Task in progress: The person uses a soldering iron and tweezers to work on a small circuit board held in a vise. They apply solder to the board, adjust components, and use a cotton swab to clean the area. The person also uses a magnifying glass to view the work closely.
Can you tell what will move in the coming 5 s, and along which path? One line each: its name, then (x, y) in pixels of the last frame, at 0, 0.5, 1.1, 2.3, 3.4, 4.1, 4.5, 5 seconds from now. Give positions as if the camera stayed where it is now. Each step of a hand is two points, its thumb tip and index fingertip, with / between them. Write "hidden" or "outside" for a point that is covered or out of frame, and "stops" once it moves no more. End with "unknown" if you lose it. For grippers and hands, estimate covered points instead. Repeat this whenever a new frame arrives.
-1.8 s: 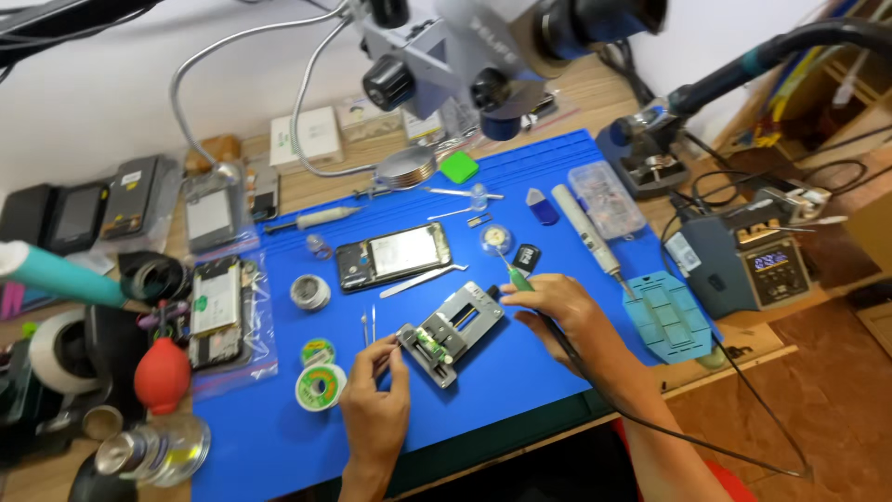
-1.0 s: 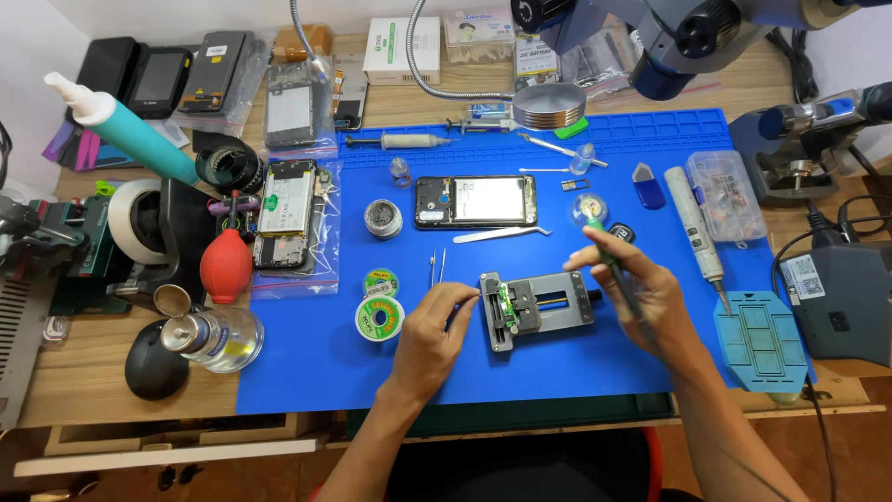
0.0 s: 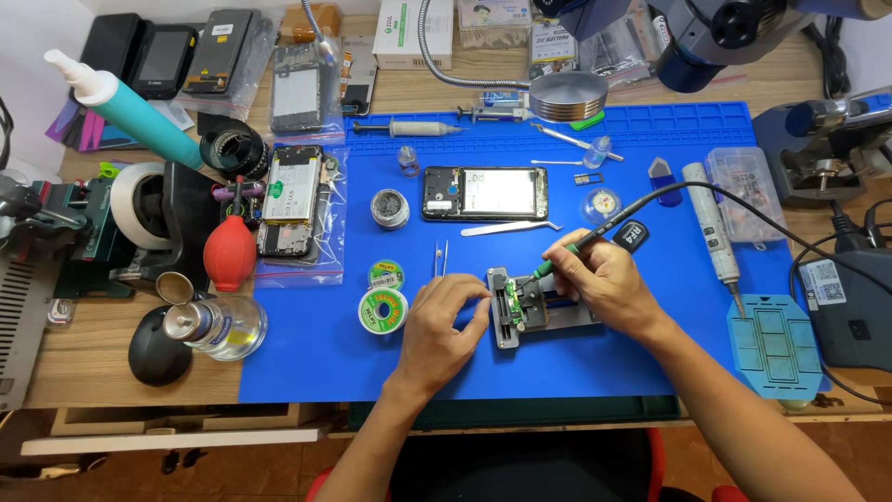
right hand: (552, 249)/(545, 261) (543, 255)/(544, 261) (542, 259)/(542, 267) (541, 263)/(541, 271) (546, 267)/(545, 270) stops

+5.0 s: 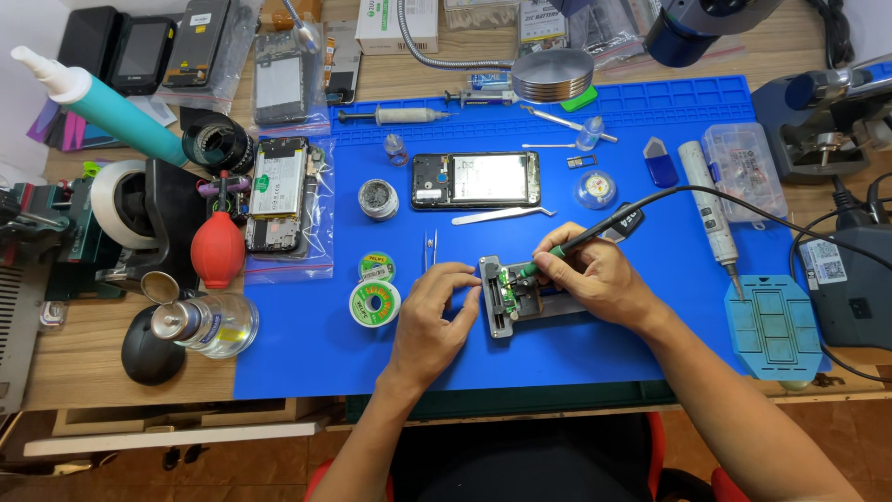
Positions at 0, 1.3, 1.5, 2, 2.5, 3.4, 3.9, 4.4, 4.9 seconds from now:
soldering iron with green grip and black cord: (560, 250) (565, 253) (565, 254) (566, 253) (571, 252) (566, 255) (570, 257) stops
left hand: (477, 288)/(480, 285) (483, 288)/(488, 283) (482, 289)/(487, 284) (480, 286)/(487, 280) (480, 289)/(487, 282) (482, 288)/(488, 282) (468, 280)/(478, 270) (466, 276)/(470, 270) (480, 283)/(481, 277)

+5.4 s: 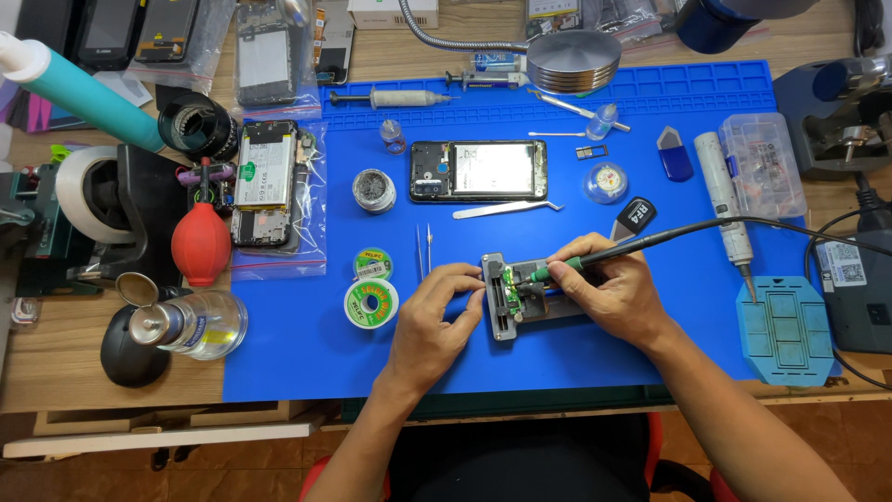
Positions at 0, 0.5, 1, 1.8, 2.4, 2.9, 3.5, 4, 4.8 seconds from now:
soldering iron with green grip and black cord: (581, 261) (578, 262) (578, 263) (583, 260) (580, 262) (581, 262) (617, 274) (588, 316) (584, 313)
right hand: (553, 266)/(552, 263) (550, 268)/(549, 266) (550, 267)/(548, 266) (556, 264)/(556, 263) (552, 265)/(552, 266) (552, 266)/(553, 267) (585, 270)/(590, 259) (561, 312)/(565, 300) (556, 309)/(559, 299)

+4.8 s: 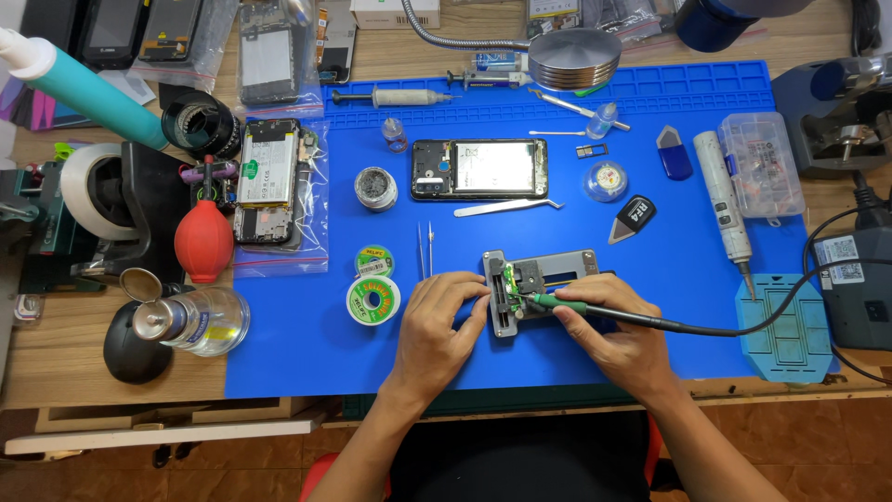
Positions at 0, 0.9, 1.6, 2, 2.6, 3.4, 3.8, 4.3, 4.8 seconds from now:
soldering iron with green grip and black cord: (585, 308) (587, 307) (588, 307) (588, 307) (588, 306) (611, 295) (603, 274) (595, 273) (589, 271)
right hand: (557, 304)/(560, 294) (557, 303)/(558, 294) (558, 303)/(559, 294) (557, 303)/(558, 294) (556, 303)/(559, 293) (582, 294)/(583, 283) (572, 282)/(574, 264) (567, 282)/(567, 268) (563, 282)/(564, 268)

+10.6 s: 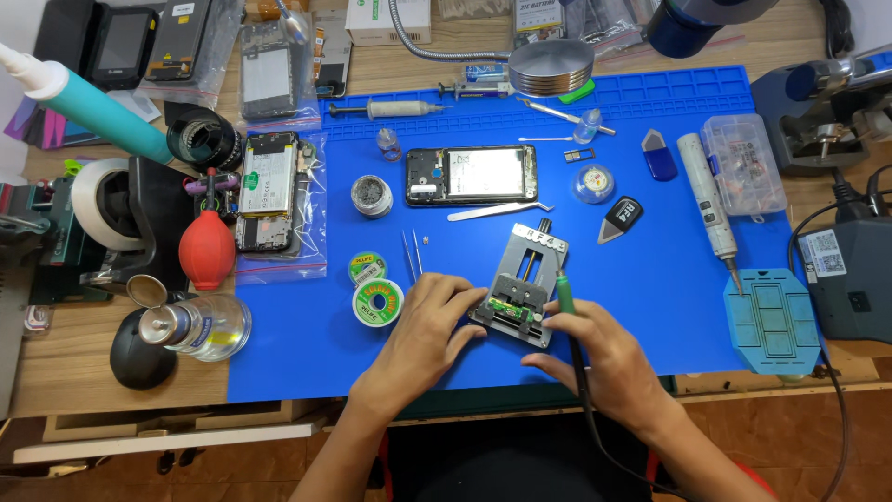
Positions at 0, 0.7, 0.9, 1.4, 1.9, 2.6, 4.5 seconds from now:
soldering iron with green grip and black cord: (569, 315) (586, 296) (586, 291) (588, 295) (588, 298) outside hidden
grey metal vise with small green circuit board: (524, 283) (514, 262) (513, 262) (515, 272) (520, 278) (510, 277) (510, 277)
left hand: (484, 330)/(487, 290) (487, 326)/(480, 301) (487, 327)/(480, 306) (503, 335)/(489, 316) (499, 339)/(494, 309) (449, 307)/(446, 300) (459, 345)/(465, 333)
right hand: (527, 366)/(548, 324) (549, 324)/(565, 308) (547, 319)/(565, 304) (558, 330)/(568, 305) (556, 340)/(568, 305) outside unknown

